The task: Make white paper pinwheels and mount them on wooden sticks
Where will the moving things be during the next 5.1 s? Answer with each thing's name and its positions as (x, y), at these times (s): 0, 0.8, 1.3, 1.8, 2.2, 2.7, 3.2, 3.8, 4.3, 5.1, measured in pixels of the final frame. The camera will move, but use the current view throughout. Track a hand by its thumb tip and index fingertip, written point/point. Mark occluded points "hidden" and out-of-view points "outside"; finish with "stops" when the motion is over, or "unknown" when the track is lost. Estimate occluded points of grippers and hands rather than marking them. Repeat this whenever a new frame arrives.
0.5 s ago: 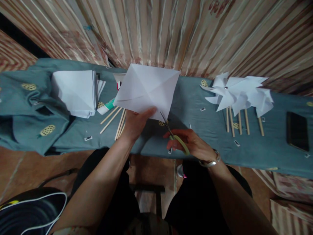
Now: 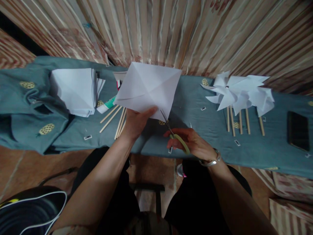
white creased paper square: (149, 91) (150, 91) (149, 91) (149, 91) (148, 90) (153, 94) (152, 94) (155, 97) (158, 98) (158, 99)
left hand: (158, 107)/(151, 98) (158, 108)/(150, 95) (156, 108)/(150, 96) (156, 108)/(150, 99) (156, 108)/(150, 99) (159, 112)/(154, 103) (159, 112)/(154, 104) (162, 115)/(156, 106) (163, 117)/(157, 107) (164, 118)/(159, 108)

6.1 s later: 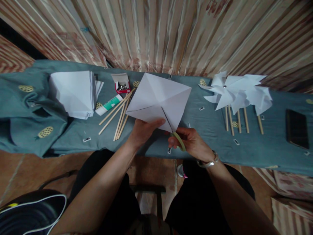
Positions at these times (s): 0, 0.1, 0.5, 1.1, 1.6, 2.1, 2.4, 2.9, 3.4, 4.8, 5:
white creased paper square: (159, 101) (159, 101) (159, 102) (149, 99) (167, 120) (177, 130) (187, 98) (162, 83) (159, 77) hidden (165, 85)
green-handled scissors: (174, 133) (174, 133) (174, 133) (184, 142) (221, 115) (209, 128) (220, 112) (199, 119) (181, 134) stops
left hand: (165, 120)/(159, 111) (165, 120)/(159, 112) (165, 121)/(159, 110) (156, 117)/(149, 106) (164, 138)/(160, 126) (165, 141)/(165, 135) (190, 130)/(182, 120) (171, 102)/(160, 86) (167, 97)/(158, 83) unknown
right hand: (165, 142)/(166, 140) (165, 143)/(167, 140) (165, 143)/(165, 139) (179, 154)/(176, 148) (208, 122)/(204, 116) (196, 133)/(197, 129) (203, 114)/(204, 118) (193, 121)/(183, 121) (176, 140)/(169, 138) (179, 141)/(171, 141) (178, 142)/(171, 141)

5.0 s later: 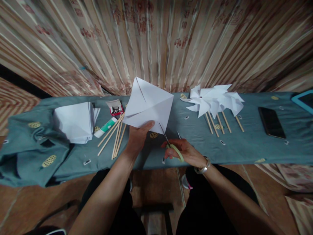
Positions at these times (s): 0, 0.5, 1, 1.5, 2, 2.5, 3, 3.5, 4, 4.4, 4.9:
white creased paper square: (149, 107) (148, 107) (148, 107) (149, 108) (151, 110) (154, 112) (155, 112) (156, 114) (155, 114) (157, 114) (158, 115)
left hand: (156, 120)/(149, 113) (155, 120)/(148, 111) (155, 120)/(146, 108) (156, 121)/(150, 112) (158, 124)/(153, 116) (159, 126)/(155, 117) (159, 127)/(155, 118) (161, 129)/(157, 118) (161, 129)/(156, 118) (162, 130)/(157, 119) (163, 131)/(159, 120)

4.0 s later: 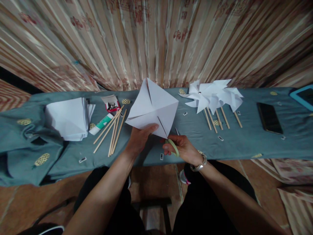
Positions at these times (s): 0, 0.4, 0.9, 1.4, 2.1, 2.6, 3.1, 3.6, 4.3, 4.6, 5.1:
white creased paper square: (153, 110) (154, 110) (155, 111) (156, 112) (155, 111) (148, 108) (158, 119) (165, 120) (146, 110) (142, 107) (148, 110)
green-handled scissors: (168, 138) (168, 139) (169, 138) (169, 139) (169, 138) (167, 143) (204, 114) (190, 117) (177, 127) (172, 145) (173, 145)
left hand: (158, 125)/(153, 114) (159, 126)/(154, 115) (161, 127)/(156, 116) (161, 128)/(156, 116) (161, 127)/(156, 116) (154, 123)/(149, 112) (157, 134)/(156, 127) (148, 121)/(157, 122) (153, 122)/(148, 117) (147, 119)/(142, 114) (152, 123)/(147, 114)
right hand: (160, 149)/(162, 145) (160, 149)/(161, 145) (161, 148)/(161, 144) (160, 148)/(163, 145) (160, 148)/(164, 147) (163, 150)/(161, 149) (190, 125)/(192, 117) (178, 125)/(181, 123) (171, 130)/(168, 130) (171, 149)/(165, 151) (171, 151)/(166, 151)

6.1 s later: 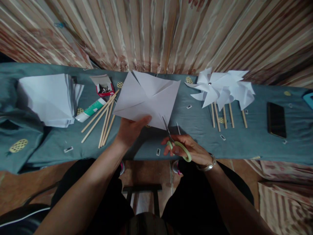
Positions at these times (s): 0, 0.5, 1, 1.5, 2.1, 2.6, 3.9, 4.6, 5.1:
white creased paper square: (148, 99) (148, 100) (148, 99) (146, 99) (147, 99) (152, 106) (154, 109) stops
left hand: (152, 116)/(146, 108) (152, 117)/(146, 107) (151, 116)/(146, 108) (151, 117)/(145, 106) (150, 117)/(145, 106) (157, 122)/(151, 110) (158, 125)/(153, 115) (159, 125)/(154, 116) (160, 126)/(155, 117)

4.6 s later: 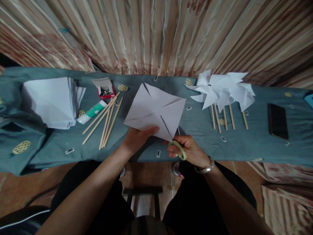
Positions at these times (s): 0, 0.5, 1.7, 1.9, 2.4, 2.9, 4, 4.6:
white creased paper square: (156, 112) (156, 113) (159, 123) (157, 124) stops
green-handled scissors: (173, 140) (174, 140) (196, 129) (199, 129) (200, 132) (200, 132) (200, 132) hidden
green and white glue stick: (92, 112) (92, 112) (92, 112) (92, 112) (92, 112) (92, 112) (149, 135) (183, 120)
white glue stick cap: (83, 119) (83, 119) (83, 119) (83, 119) (83, 119) (83, 119) (133, 141) (125, 115)
left hand: (158, 127)/(154, 118) (160, 128)/(155, 119) (153, 130)/(149, 122) (139, 123)/(134, 105) (157, 141)/(160, 131) (148, 141)/(152, 128) (141, 145)/(145, 134) (131, 119)/(132, 113)
right hand: (165, 153)/(165, 149) (165, 151)/(166, 149) (199, 133)/(202, 126) (195, 129)/(195, 122) (166, 135)/(165, 124) (172, 133)/(175, 123) (153, 144)/(150, 125) (191, 112)/(183, 116)

